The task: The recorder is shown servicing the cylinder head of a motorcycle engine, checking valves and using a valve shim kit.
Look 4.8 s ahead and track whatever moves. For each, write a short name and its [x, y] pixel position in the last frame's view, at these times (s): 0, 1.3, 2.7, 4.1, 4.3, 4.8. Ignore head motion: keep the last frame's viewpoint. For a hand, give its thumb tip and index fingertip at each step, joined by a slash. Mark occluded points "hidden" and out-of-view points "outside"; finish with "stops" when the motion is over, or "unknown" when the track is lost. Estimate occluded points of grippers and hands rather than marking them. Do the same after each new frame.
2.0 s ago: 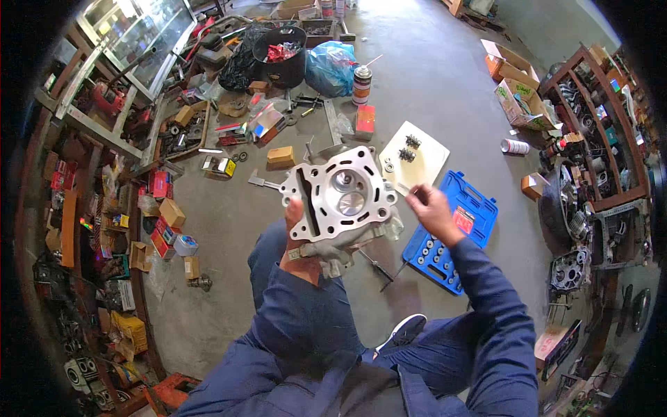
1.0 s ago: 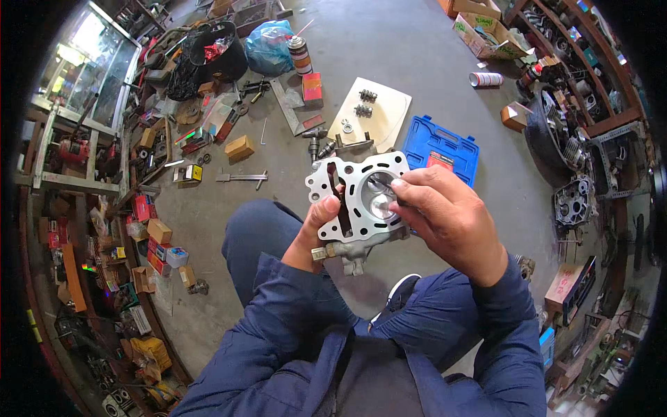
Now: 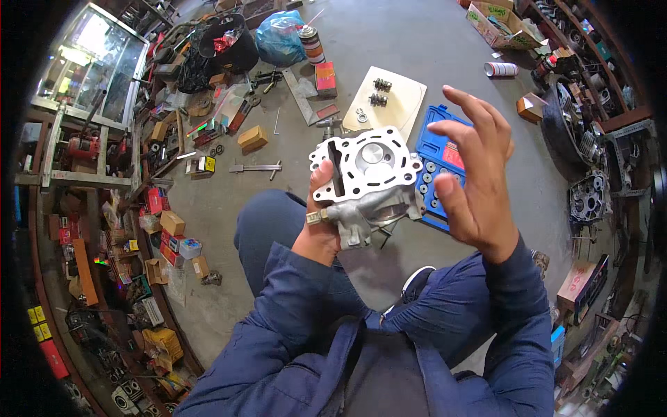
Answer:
silver cylinder head: [365, 177] [354, 188] [316, 191] [320, 185] [316, 177] [294, 185]
left hand: [323, 155]/[371, 141] [295, 174]/[366, 143] [394, 201]/[327, 175] [387, 198]/[337, 186] [388, 190]/[323, 176] [383, 199]/[303, 191]
right hand: [434, 179]/[437, 130] [410, 197]/[408, 152] [407, 231]/[396, 157] [412, 221]/[413, 138] [412, 214]/[411, 143] [403, 227]/[395, 148]

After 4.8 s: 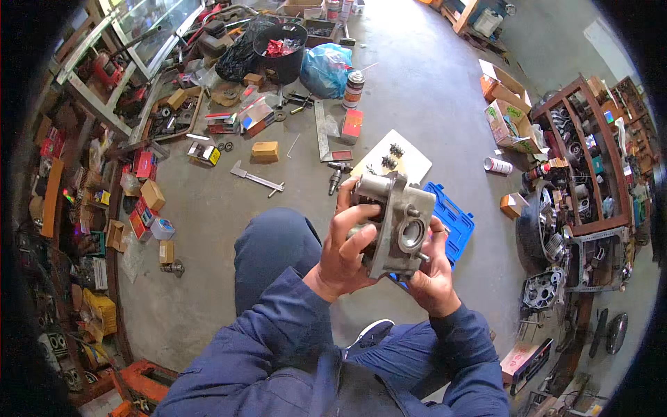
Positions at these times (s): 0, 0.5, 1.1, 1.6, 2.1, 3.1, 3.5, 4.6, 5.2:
silver cylinder head: [396, 224] [385, 226] [406, 257] [374, 258] [328, 198] [334, 214] stops
engine valve: hidden [384, 202] [412, 247] hidden hidden hidden hidden hidden hidden
T-handle cutter wrench: hidden hidden hidden hidden [362, 274] [410, 260] [374, 296] [356, 287] [355, 286]
thin steel rod: hidden hidden hidden [469, 292] hidden hidden [448, 304] [412, 293] [379, 291]
left hand: [403, 251]/[373, 228] [341, 215]/[385, 192] [379, 247]/[399, 230] [356, 238]/[358, 236] [313, 181]/[316, 187] [407, 253]/[417, 251] [389, 296]/[384, 288] [365, 295]/[370, 287] [363, 295]/[366, 284]
right hand: [417, 276]/[419, 214] [461, 229]/[463, 198] [435, 241]/[422, 216] [379, 248]/[401, 217] [445, 209]/[447, 206] [407, 259]/[404, 271] [445, 282]/[446, 290] [390, 292]/[394, 288] [373, 299]/[379, 290]

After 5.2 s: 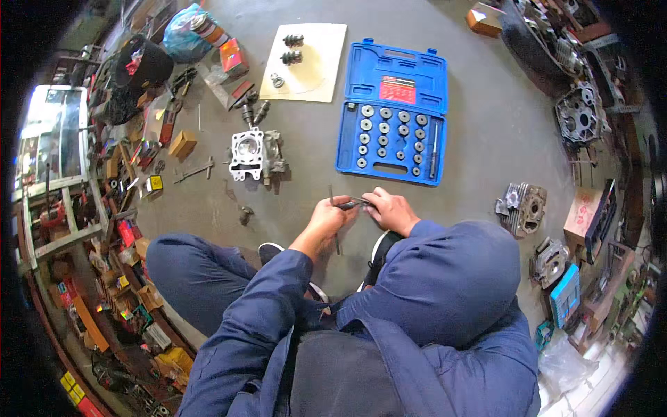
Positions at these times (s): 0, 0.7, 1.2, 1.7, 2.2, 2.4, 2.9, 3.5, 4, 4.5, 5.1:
blue plastic tool case: [394, 113] [394, 113] [394, 113] [394, 113] [394, 113] [394, 113] [393, 137] [395, 143] [398, 142] [409, 128] hidden
T-handle cutter wrench: [342, 206] [332, 188] [374, 147] [399, 150] [429, 147] [429, 151] hidden hidden hidden hidden hidden
thin steel rod: [363, 201] [365, 194] [325, 161] [334, 148] hidden hidden hidden hidden hidden hidden hidden
left hand: [350, 214]/[350, 198] [336, 188]/[331, 182] [329, 173]/[326, 172] [334, 161]/[334, 148] [333, 148]/[330, 139] [335, 144]/[332, 136] [310, 140]/[321, 136] [358, 174]/[365, 154] [354, 223]/[347, 199] [292, 276]/[286, 249] unknown
right hand: [368, 211]/[369, 197] [396, 149]/[401, 138] [369, 161]/[375, 169] [398, 163]/[402, 147] [432, 163]/[432, 152] [446, 121]/[452, 113] [455, 131]/[449, 113] [430, 181]/[431, 158] [399, 182]/[397, 170] [426, 149]/[428, 145] unknown

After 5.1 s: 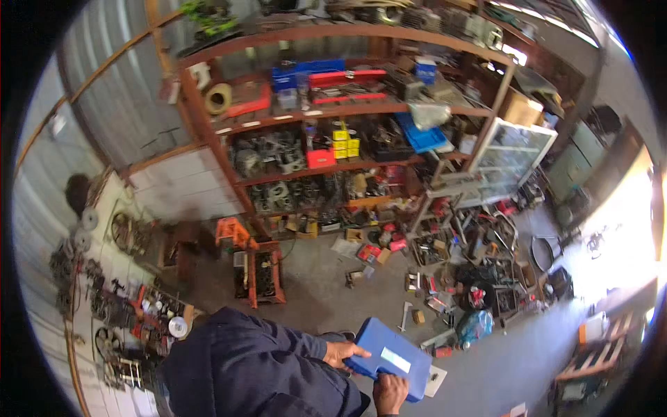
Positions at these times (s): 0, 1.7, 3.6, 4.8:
blue plastic tool case: [391, 358] [262, 101] hidden hidden
left hand: [368, 354]/[369, 357] [262, 140]/[255, 139] [519, 343]/[517, 341] [619, 275]/[617, 275]
right hand: [379, 382]/[383, 374] [323, 411]/[325, 412] outside [602, 305]/[598, 309]

